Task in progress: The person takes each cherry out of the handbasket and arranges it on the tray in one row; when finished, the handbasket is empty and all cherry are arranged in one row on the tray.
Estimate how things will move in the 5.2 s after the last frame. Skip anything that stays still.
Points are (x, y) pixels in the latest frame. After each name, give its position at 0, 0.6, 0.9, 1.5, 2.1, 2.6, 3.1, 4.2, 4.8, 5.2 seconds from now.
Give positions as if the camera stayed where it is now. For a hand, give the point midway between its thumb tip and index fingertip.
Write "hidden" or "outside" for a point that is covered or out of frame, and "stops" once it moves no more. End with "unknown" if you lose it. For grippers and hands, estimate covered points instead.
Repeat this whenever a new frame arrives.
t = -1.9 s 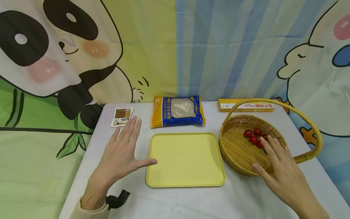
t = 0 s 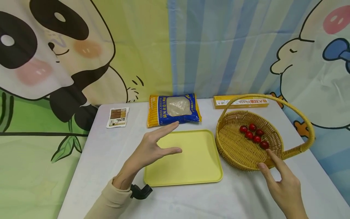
left hand: (178, 139) (190, 137) (193, 137) (200, 137) (208, 134) (214, 134) (224, 132) (242, 124) (248, 123) (248, 122)
right hand: (264, 156) (273, 159) (280, 162) (284, 160) (288, 154) (288, 151) stops

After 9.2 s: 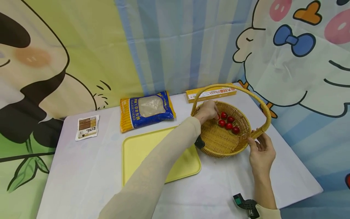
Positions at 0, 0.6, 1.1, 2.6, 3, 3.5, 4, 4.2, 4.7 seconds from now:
red cherry: (216, 119) (215, 119) (213, 119) (172, 126) (161, 129) (146, 134) (137, 139) (134, 141) (131, 143)
left hand: (218, 115) (219, 116) (214, 117) (172, 125) (161, 128) (146, 134) (136, 138) (133, 139) (131, 142)

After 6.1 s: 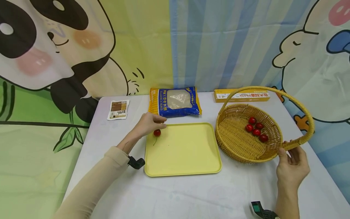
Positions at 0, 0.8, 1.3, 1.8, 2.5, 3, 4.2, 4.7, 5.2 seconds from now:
left hand: (165, 123) (192, 119) (218, 117) (230, 119) (242, 120) (247, 119) (252, 119) (253, 121) (253, 123)

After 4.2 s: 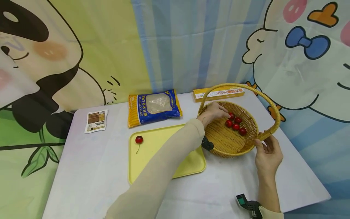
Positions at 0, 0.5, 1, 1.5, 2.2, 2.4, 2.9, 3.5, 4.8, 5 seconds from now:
red cherry: (229, 123) (229, 123) (229, 123) (229, 124) (229, 123) (228, 122) (230, 120) (225, 121) (179, 121) (174, 122)
left hand: (229, 115) (230, 117) (230, 119) (232, 119) (230, 121) (230, 120) (233, 117) (227, 118) (178, 118) (173, 120)

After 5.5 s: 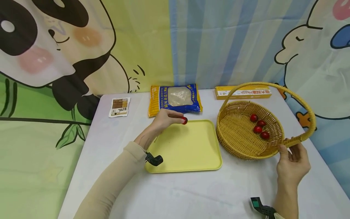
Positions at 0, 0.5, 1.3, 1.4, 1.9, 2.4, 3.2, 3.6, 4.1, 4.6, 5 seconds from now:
red cherry: (184, 120) (176, 123) (169, 126) (169, 126) (168, 128) stops
left hand: (183, 119) (174, 121) (169, 123) (169, 124) (168, 126) (170, 121) (198, 115) (212, 115) (228, 115) (239, 117) (244, 117)

